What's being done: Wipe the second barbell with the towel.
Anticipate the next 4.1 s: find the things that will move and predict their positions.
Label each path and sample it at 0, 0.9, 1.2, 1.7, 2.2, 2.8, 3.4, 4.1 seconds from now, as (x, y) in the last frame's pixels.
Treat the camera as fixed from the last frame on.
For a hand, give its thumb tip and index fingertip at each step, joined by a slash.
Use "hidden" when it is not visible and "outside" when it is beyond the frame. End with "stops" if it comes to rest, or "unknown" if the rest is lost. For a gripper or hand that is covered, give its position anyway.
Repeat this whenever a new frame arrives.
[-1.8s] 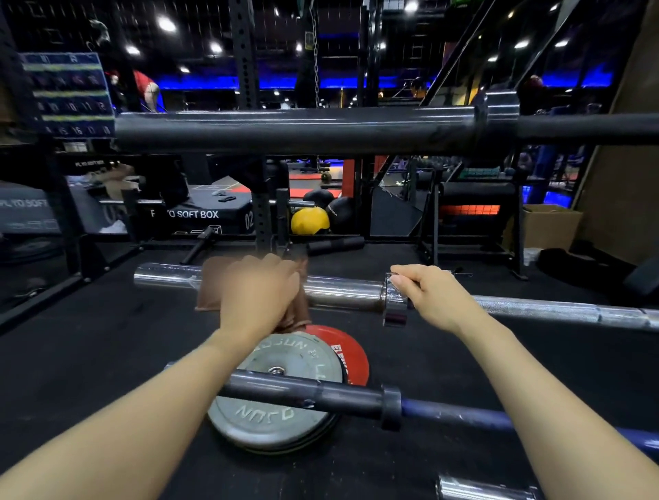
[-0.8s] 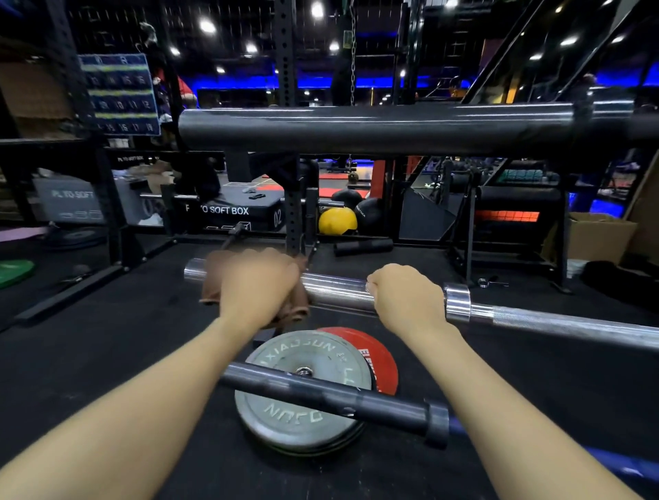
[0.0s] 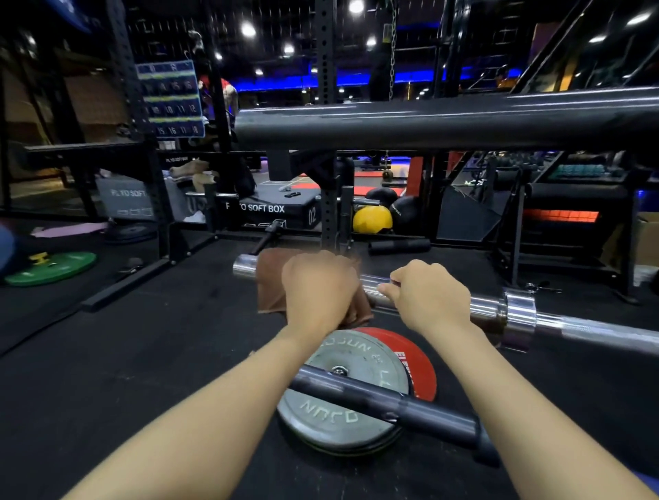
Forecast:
brown towel: (311, 287) (246, 277) (300, 291) (298, 284) (420, 304) (425, 309) (427, 309) (398, 304)
left hand: (344, 268)/(343, 272) (274, 246)/(269, 259) (332, 267)/(329, 273) (339, 262)/(332, 270) (481, 281)/(468, 290) (490, 285)/(473, 284) (491, 296)/(471, 291) (451, 303)/(439, 290)
right hand: (382, 275)/(398, 290) (380, 280)/(396, 285) (382, 280)/(400, 285) (383, 282)/(402, 293) (504, 296)/(509, 293) (503, 318)/(514, 305) (498, 333)/(508, 306) (497, 333)/(507, 296)

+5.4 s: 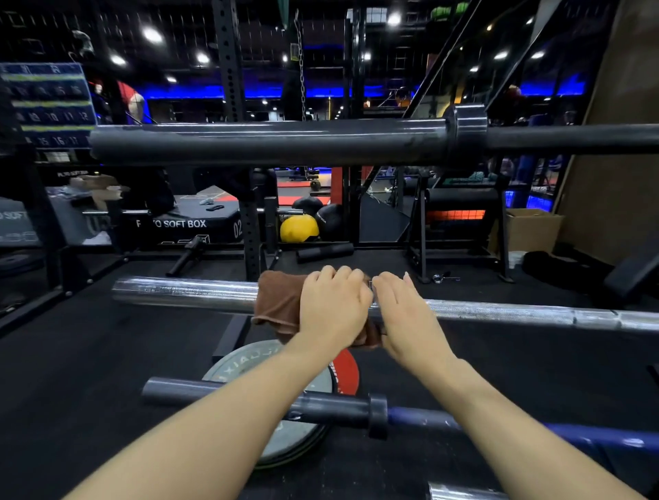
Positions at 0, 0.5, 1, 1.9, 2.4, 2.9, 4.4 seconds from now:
brown towel: (314, 306) (265, 308) (252, 305) (226, 303) (212, 302) (195, 301) (159, 299)
left hand: (354, 284)/(347, 295) (306, 286)/(305, 290) (291, 283)/(291, 288) (262, 282)/(255, 287) (245, 279)/(239, 286) (226, 278)/(220, 290) (175, 271)/(118, 283)
right hand: (388, 338)/(375, 295) (371, 340)/(373, 290) (358, 328)/(367, 286) (346, 333)/(357, 285) (303, 294)/(296, 283) (279, 295)/(279, 289) (301, 337)/(292, 312)

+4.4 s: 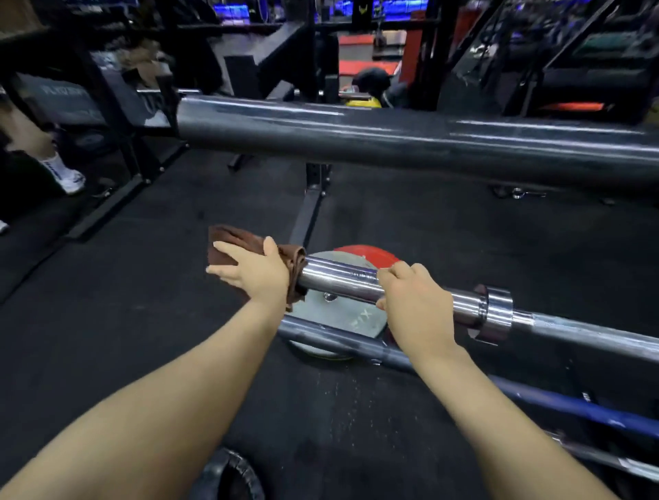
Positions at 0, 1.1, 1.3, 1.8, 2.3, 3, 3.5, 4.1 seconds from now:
brown towel: (257, 264) (395, 267) (399, 274) (404, 289) (366, 286) (411, 293) (316, 273) (268, 264)
left hand: (269, 237)/(218, 246) (423, 259)/(446, 233) (467, 299)/(461, 263) (466, 304)/(462, 276) (416, 258)/(401, 273) (467, 286)/(457, 293) (366, 256)/(356, 267) (306, 243)/(297, 249)
right hand: (398, 325)/(392, 302) (477, 340)/(478, 289) (478, 337)/(475, 284) (481, 333)/(485, 289) (480, 341)/(484, 295) (473, 329)/(473, 279) (515, 347)/(488, 300) (443, 350)/(434, 301)

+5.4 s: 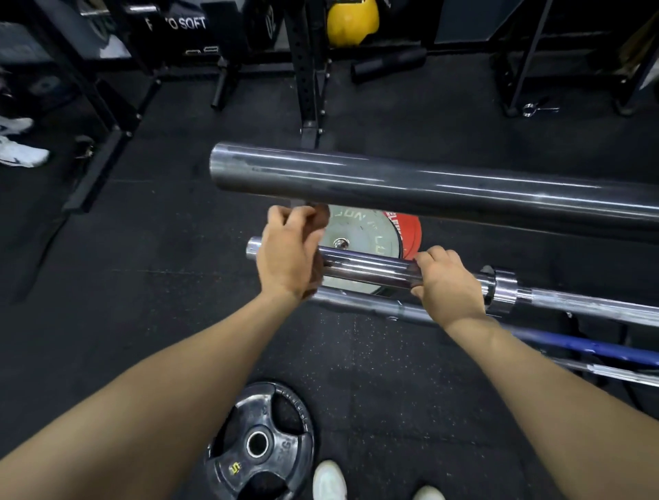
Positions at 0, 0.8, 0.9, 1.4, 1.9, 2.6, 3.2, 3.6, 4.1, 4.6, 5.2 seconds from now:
brown towel: (305, 247) (452, 292) (456, 293) (454, 294) (451, 295) (447, 297) (400, 285) (352, 277) (264, 265) (338, 317) (564, 292)
left hand: (321, 225)/(309, 208) (473, 295)/(478, 245) (476, 293)/(477, 242) (482, 295)/(498, 256) (479, 292)/(474, 257) (464, 290)/(464, 259) (414, 263)/(407, 252) (363, 268)/(352, 262) (261, 247)/(254, 241) (338, 285)/(336, 269) (526, 257)/(533, 244)
right hand: (415, 284)/(418, 257) (489, 310)/(490, 259) (489, 310)/(491, 261) (492, 310)/(496, 267) (493, 310)/(494, 269) (495, 314)/(498, 271) (496, 323)/(484, 280) (439, 312)/(424, 276) (428, 312)/(406, 278) (394, 313)/(383, 275) (569, 312)/(592, 275)

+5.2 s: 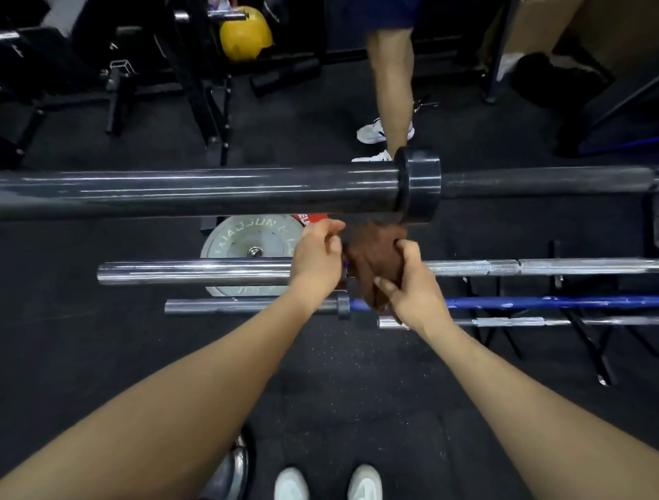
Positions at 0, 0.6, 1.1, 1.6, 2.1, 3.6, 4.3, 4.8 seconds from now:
brown towel: (374, 261) (376, 261) (376, 268) (395, 271) (428, 270) (405, 268) (430, 272) (428, 272)
left hand: (334, 237)/(342, 225) (341, 286)/(336, 241) stops
right hand: (378, 277)/(393, 243) (379, 300)/(367, 269) (360, 283)/(355, 251) (382, 284)/(376, 264) (410, 281)/(405, 273) (406, 284)/(384, 263) (415, 282)/(407, 257) (412, 282)/(403, 257)

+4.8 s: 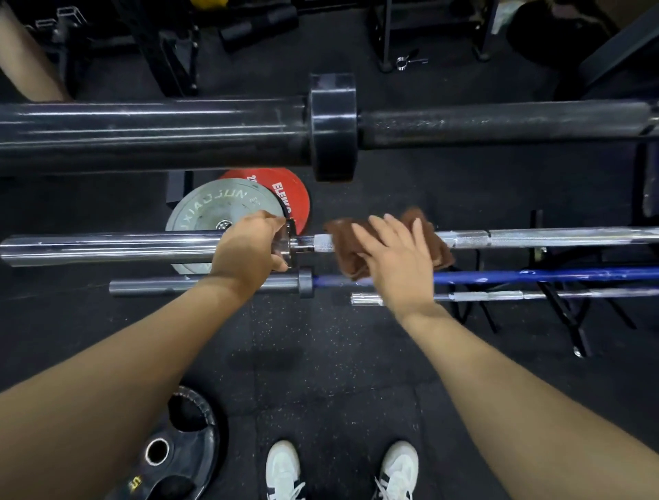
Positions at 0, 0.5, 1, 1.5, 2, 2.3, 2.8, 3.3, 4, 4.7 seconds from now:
brown towel: (389, 245) (372, 247) (435, 242) (453, 241) (464, 241) (480, 245) (476, 245) (497, 244) (521, 243) (520, 242)
left hand: (285, 262)/(281, 214) (283, 261)/(278, 227) (343, 243)/(338, 224) (339, 246)/(340, 229) stops
right hand: (371, 257)/(361, 228) (350, 248)/(341, 226) (394, 246)/(394, 228) (412, 247)/(413, 228) (424, 241)/(425, 230) (467, 241)/(462, 230) (460, 231)/(456, 228) (467, 228)/(471, 233) (481, 226)/(493, 234) (485, 224)/(498, 230)

